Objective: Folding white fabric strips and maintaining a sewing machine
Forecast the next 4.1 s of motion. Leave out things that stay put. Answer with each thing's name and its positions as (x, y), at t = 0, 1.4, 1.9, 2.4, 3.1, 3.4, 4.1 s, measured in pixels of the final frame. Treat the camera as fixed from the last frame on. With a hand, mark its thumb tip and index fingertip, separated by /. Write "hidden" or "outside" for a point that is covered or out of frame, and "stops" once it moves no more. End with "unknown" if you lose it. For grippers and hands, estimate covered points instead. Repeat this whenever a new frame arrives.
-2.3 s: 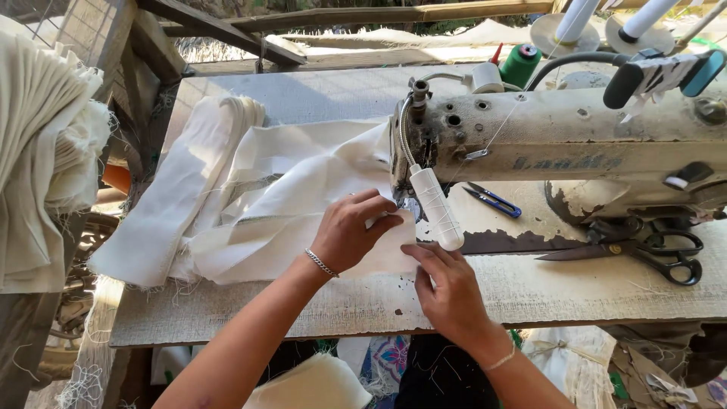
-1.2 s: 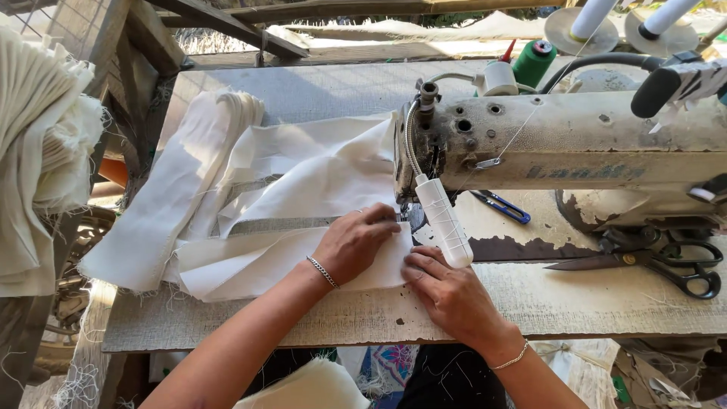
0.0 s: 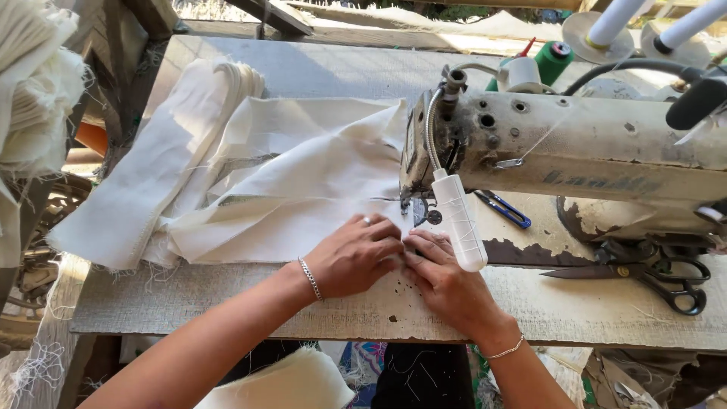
right hand: (403, 271)/(401, 250) (649, 252)/(665, 252) (646, 264)/(656, 253) (608, 249)/(617, 245) (654, 245)/(712, 234) (613, 254)/(650, 243) (404, 297)/(406, 270)

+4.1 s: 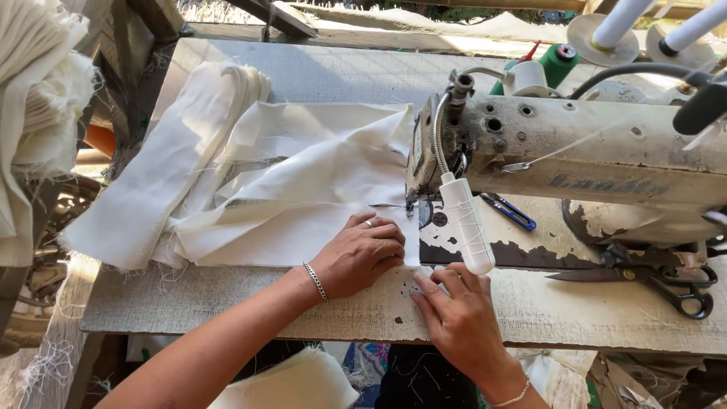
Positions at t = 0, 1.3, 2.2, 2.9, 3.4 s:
white fabric strip: (290, 235) (282, 226) (276, 251) (286, 256) (284, 254)
left hand: (404, 258)/(396, 261) (389, 278)/(404, 268) (388, 319)/(401, 302) (394, 320)/(406, 302) (394, 319)/(406, 299)
right hand: (413, 298)/(415, 272) (403, 298)/(407, 271) (438, 316)/(442, 297) (701, 256)/(726, 270) (665, 250)/(686, 249)

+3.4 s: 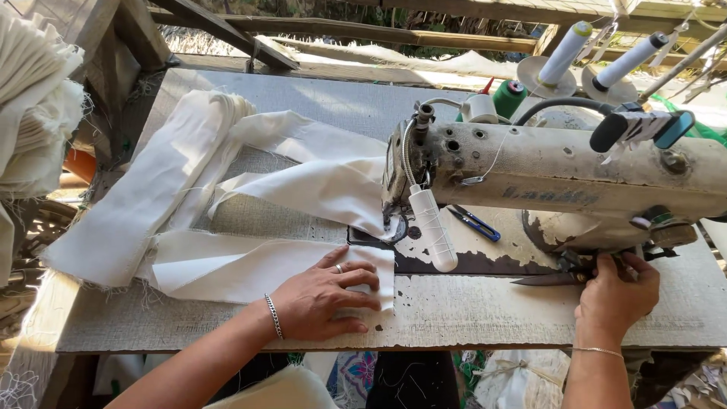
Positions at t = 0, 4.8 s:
white fabric strip: (264, 269) (307, 279)
right hand: (606, 257)/(623, 256) outside

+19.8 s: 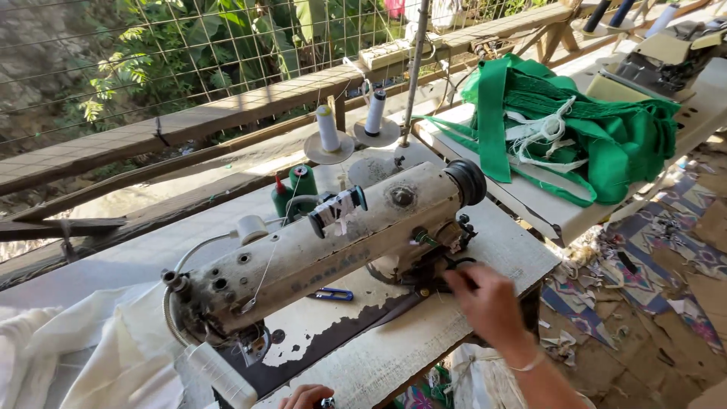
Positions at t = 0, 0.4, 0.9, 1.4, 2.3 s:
metal bobbin case: (326, 403) (323, 402) (301, 395) (294, 407) outside
bobbin with white thread: (415, 241) (413, 241) (416, 295) (358, 390) outside
left hand: (335, 393)/(336, 390) (331, 404)/(331, 389) (305, 402)/(304, 391) outside/(296, 399) outside
right hand: (446, 279)/(453, 278) (407, 243)/(419, 247) (404, 299)/(410, 297) (349, 404)/(358, 391) outside

